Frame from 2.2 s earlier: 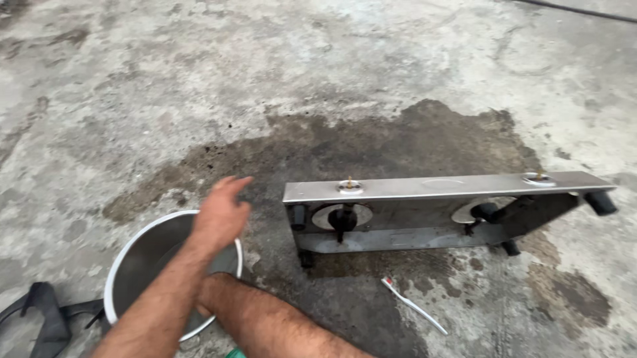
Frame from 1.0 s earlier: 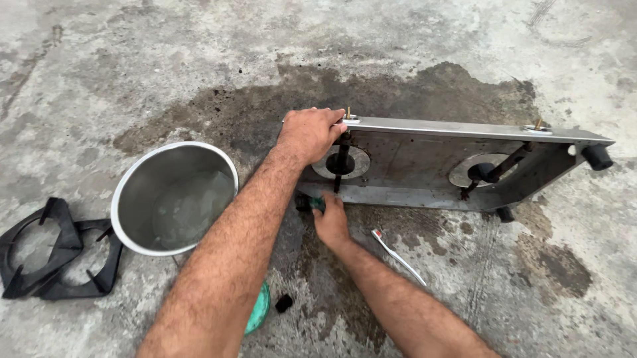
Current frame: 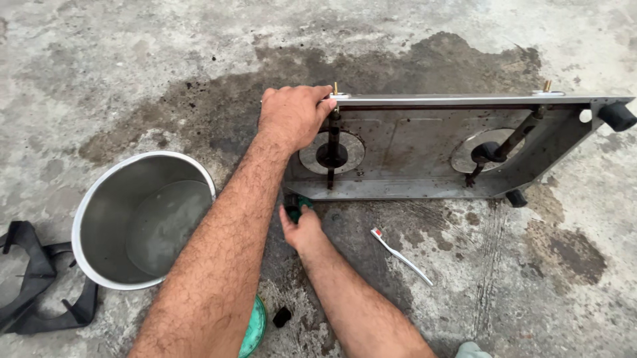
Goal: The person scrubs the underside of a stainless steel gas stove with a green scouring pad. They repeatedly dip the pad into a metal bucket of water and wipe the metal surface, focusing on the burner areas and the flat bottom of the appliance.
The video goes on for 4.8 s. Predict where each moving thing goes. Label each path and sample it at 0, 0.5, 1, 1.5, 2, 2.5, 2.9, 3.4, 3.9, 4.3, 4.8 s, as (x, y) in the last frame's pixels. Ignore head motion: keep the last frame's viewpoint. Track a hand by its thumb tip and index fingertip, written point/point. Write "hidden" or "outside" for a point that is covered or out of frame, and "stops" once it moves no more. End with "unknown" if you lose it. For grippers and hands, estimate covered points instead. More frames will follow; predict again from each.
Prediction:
green scouring pad: (302, 205) (287, 203) (291, 203) (296, 202) (285, 222) (288, 216) (291, 211) (305, 207) (321, 203) (406, 199) (446, 197)
stainless steel two-burner gas stove: (416, 148) (414, 147) (412, 146) (417, 148) (410, 147) (411, 145) (409, 146) (408, 146) (404, 150) (385, 149) (377, 142)
left hand: (333, 102)/(326, 93) (331, 96)/(325, 89) (331, 95)/(325, 88) (333, 97)/(328, 91) (328, 96)/(322, 90) (329, 96)/(323, 89) (328, 95)/(321, 88) (327, 93)/(322, 86) (321, 95)/(314, 88) (347, 95)/(339, 52) (420, 90)/(409, 75)
right hand: (305, 207)/(299, 206) (295, 222)/(288, 213) (277, 208)/(275, 200) (302, 204)/(304, 200) (290, 223)/(291, 218) (284, 211)/(282, 203) (297, 213)/(296, 209) (341, 206)/(335, 194) (333, 203)/(332, 198) (414, 208)/(409, 196) (444, 197)/(440, 194)

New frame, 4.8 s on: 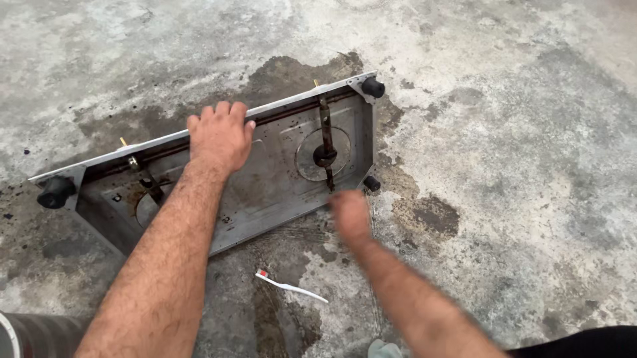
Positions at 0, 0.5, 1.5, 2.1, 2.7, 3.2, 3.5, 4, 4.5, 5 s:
green scouring pad: (330, 205) (339, 199) (344, 206) (366, 177) (352, 200) (397, 142) (359, 101) (356, 110) (338, 101) (379, 124)
stainless steel two-burner gas stove: (249, 177) (246, 178) (242, 179) (241, 182) (245, 189) (254, 199) (252, 196) (251, 197) (231, 193) (251, 200)
left hand: (251, 125)/(238, 112) (249, 128)/(238, 114) (249, 134)/(240, 114) (247, 138)/(239, 117) (247, 144)/(241, 121) (253, 164)/(250, 137) (251, 167)/(248, 137) (253, 170)/(252, 138) (228, 180)/(224, 144) (253, 177)/(251, 143)
right hand: (329, 206)/(325, 204) (344, 201)/(344, 194) (353, 212)/(354, 208) (370, 179)/(371, 174) (352, 203)/(354, 202) (393, 153)/(398, 145) (365, 109)/(365, 105) (363, 113)/(365, 110) (344, 115)/(350, 96) (392, 120)/(379, 121)

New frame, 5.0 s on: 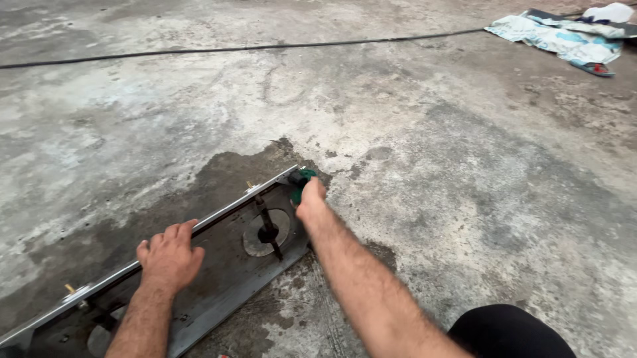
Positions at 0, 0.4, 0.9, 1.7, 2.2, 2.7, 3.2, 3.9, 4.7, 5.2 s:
green scouring pad: (304, 182) (287, 190) (249, 223) (217, 274) (182, 308) outside hidden hidden outside hidden
stainless steel two-burner gas stove: (201, 273) (203, 271) (197, 272) (201, 271) (185, 287) (157, 333) stops
left hand: (197, 251)/(191, 221) (199, 250)/(194, 221) (196, 255)/(192, 220) (182, 266)/(175, 241) (147, 293)/(135, 263) outside outside outside outside outside
right hand: (313, 177)/(304, 179) (294, 190)/(294, 189) (248, 220)/(256, 219) (226, 258)/(217, 261) (195, 281)/(180, 292) outside outside outside outside outside

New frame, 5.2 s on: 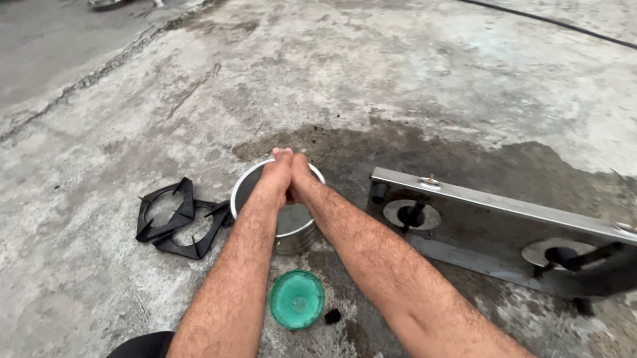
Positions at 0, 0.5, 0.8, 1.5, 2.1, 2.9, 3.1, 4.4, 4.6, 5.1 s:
green scouring pad: hidden hidden hidden (418, 194) (411, 182) (400, 193) (401, 194) (409, 204) (414, 246) (410, 209)
stainless steel two-burner gas stove: (490, 237) (490, 237) (490, 237) (489, 218) (484, 216) (483, 216) (476, 217) (485, 209) stops
left hand: (288, 148)/(292, 166) (267, 146)/(275, 152) (305, 180)/(295, 180) (407, 169)/(411, 160) (406, 168)/(410, 160) (404, 168)/(408, 160) (403, 170)/(409, 160) (404, 166)/(408, 155) stops
right hand: (275, 149)/(271, 169) (263, 151)/(263, 165) (305, 198)/(311, 203) (410, 198)/(431, 190) (406, 190)/(419, 180) (396, 195)/(405, 187) (388, 196)/(388, 188) (413, 207)/(414, 196) (425, 241)/(422, 236) (411, 207)/(414, 199)

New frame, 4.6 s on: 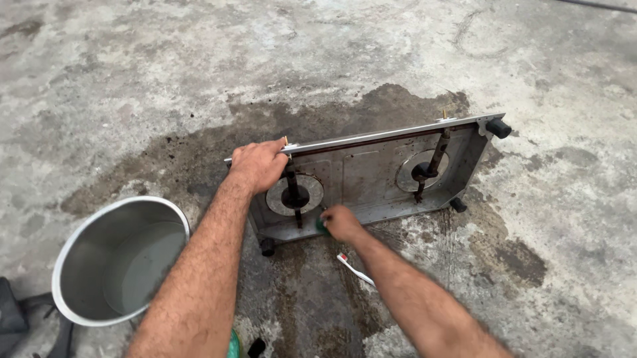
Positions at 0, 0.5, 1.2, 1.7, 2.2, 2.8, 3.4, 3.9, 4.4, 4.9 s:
green scouring pad: (322, 225) (304, 194) (308, 192) (311, 191) (304, 211) (302, 207) (294, 205) (307, 215) (331, 205) (426, 169)
stainless steel two-burner gas stove: (363, 180) (362, 181) (363, 176) (362, 180) (366, 175) (364, 177) (366, 171) (362, 176) (360, 175) (346, 175)
left hand: (279, 156)/(282, 140) (277, 157)/(282, 139) (281, 158)/(283, 139) (282, 157)/(282, 139) (284, 156)/(284, 136) (285, 157)/(285, 137) (282, 155)/(283, 135) (282, 154)/(283, 136) (280, 158)/(278, 134) (372, 145)/(369, 120)
right hand: (331, 217)/(327, 212) (304, 192)/(305, 182) (273, 211)/(273, 197) (319, 205)/(313, 189) (296, 216)/(305, 214) (298, 211)/(305, 210) (285, 214)/(289, 207) (305, 222)/(313, 216) (326, 210)/(335, 208) (433, 171)/(437, 169)

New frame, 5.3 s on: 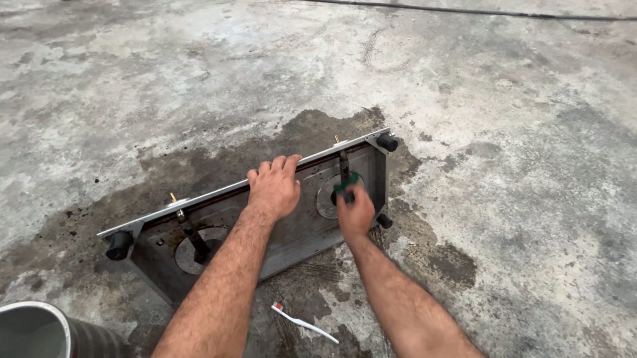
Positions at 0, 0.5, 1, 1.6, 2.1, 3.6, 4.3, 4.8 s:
green scouring pad: (347, 185) (345, 190) (346, 183) (349, 203) (333, 194) (346, 210) (364, 209) (303, 217)
right hand: (338, 189)/(348, 184) (341, 193)/(351, 188) (345, 188)/(348, 177) (340, 201)/(348, 198) (335, 207)/(330, 190) (347, 216)/(348, 209) (360, 216)/(362, 207) (310, 221)/(313, 212)

